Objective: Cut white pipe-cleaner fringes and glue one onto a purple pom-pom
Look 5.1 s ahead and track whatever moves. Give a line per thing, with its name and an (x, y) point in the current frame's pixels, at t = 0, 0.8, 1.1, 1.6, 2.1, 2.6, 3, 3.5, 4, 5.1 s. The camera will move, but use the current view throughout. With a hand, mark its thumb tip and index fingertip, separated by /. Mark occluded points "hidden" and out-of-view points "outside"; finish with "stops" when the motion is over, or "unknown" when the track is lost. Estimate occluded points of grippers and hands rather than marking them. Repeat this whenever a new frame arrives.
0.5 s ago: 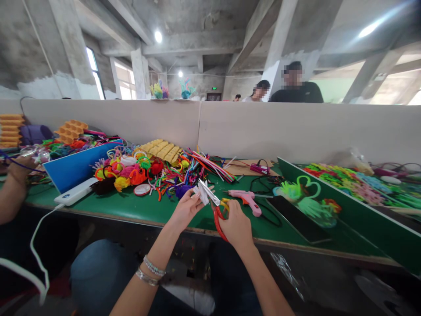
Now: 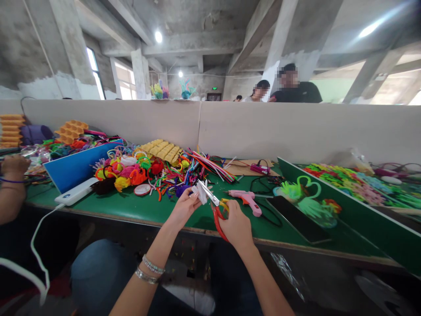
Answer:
right hand: (217, 210)/(223, 206) (217, 208)/(223, 203) (216, 208)/(223, 204) (217, 209)/(224, 206) (217, 208)/(225, 207) (217, 208)/(225, 207) (217, 208)/(225, 207) (222, 206)/(229, 204) (223, 206)/(230, 201) (217, 209)/(225, 202)

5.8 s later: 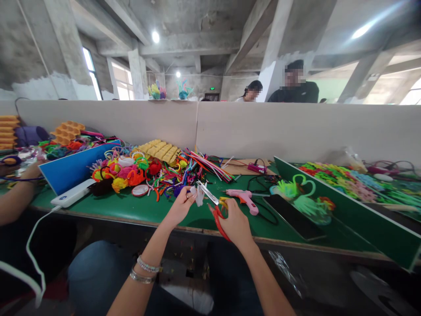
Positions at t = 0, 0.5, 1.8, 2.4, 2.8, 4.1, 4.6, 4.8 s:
red and yellow handled scissors: (217, 203) (217, 203) (222, 200) (225, 199) (228, 198) (219, 201) (215, 203) (214, 203)
right hand: (215, 208)/(221, 203) (215, 208)/(221, 205) (220, 204)/(230, 199) (225, 205)/(234, 198) (228, 204)/(237, 197) (215, 206)/(223, 199) (210, 209)/(219, 203) (210, 209)/(218, 202)

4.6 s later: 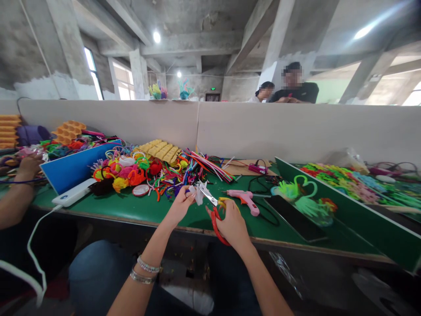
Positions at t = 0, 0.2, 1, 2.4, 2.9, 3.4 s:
red and yellow handled scissors: (216, 204) (215, 204) (216, 203) (215, 203) (216, 203) (228, 199)
right hand: (211, 209)/(220, 204) (211, 209)/(219, 203) (213, 209)/(219, 204) (214, 209)/(219, 205) (214, 208)/(221, 206) (224, 204)/(234, 197)

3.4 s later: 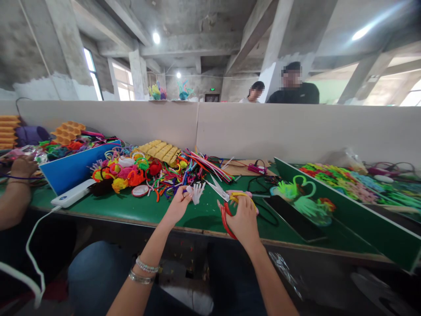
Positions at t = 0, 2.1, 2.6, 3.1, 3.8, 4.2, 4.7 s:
red and yellow handled scissors: (228, 199) (243, 207) (247, 203) (251, 198) (234, 204) (231, 204) (227, 206)
white pipe-cleaner fringe: (197, 192) (200, 198) (200, 198) (202, 200) (210, 210) (210, 212) (211, 206)
left hand: (195, 193)/(191, 188) (198, 195)/(195, 191) (198, 196)/(195, 191) (199, 197)/(197, 192) (208, 207)/(208, 199) (206, 203)/(210, 198) (210, 210)/(213, 206)
right hand: (224, 204)/(233, 197) (234, 208)/(242, 214) unknown

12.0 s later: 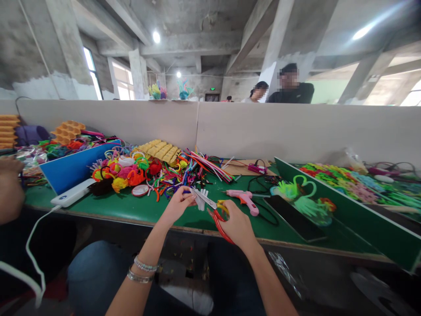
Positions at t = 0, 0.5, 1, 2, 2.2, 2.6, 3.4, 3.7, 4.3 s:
red and yellow handled scissors: (216, 207) (219, 203) (228, 201) (224, 204) (223, 206) (224, 205) (216, 205) stops
left hand: (197, 195)/(192, 193) (196, 195)/(191, 192) (191, 194)/(186, 188) (198, 196)/(202, 193) (200, 197)/(205, 195) (201, 199)/(207, 199) (197, 194)/(196, 192) stops
right hand: (214, 211)/(219, 206) (217, 208)/(223, 205) (232, 207)/(237, 196) (215, 208)/(219, 205) (212, 209)/(216, 205) (213, 209)/(219, 204) stops

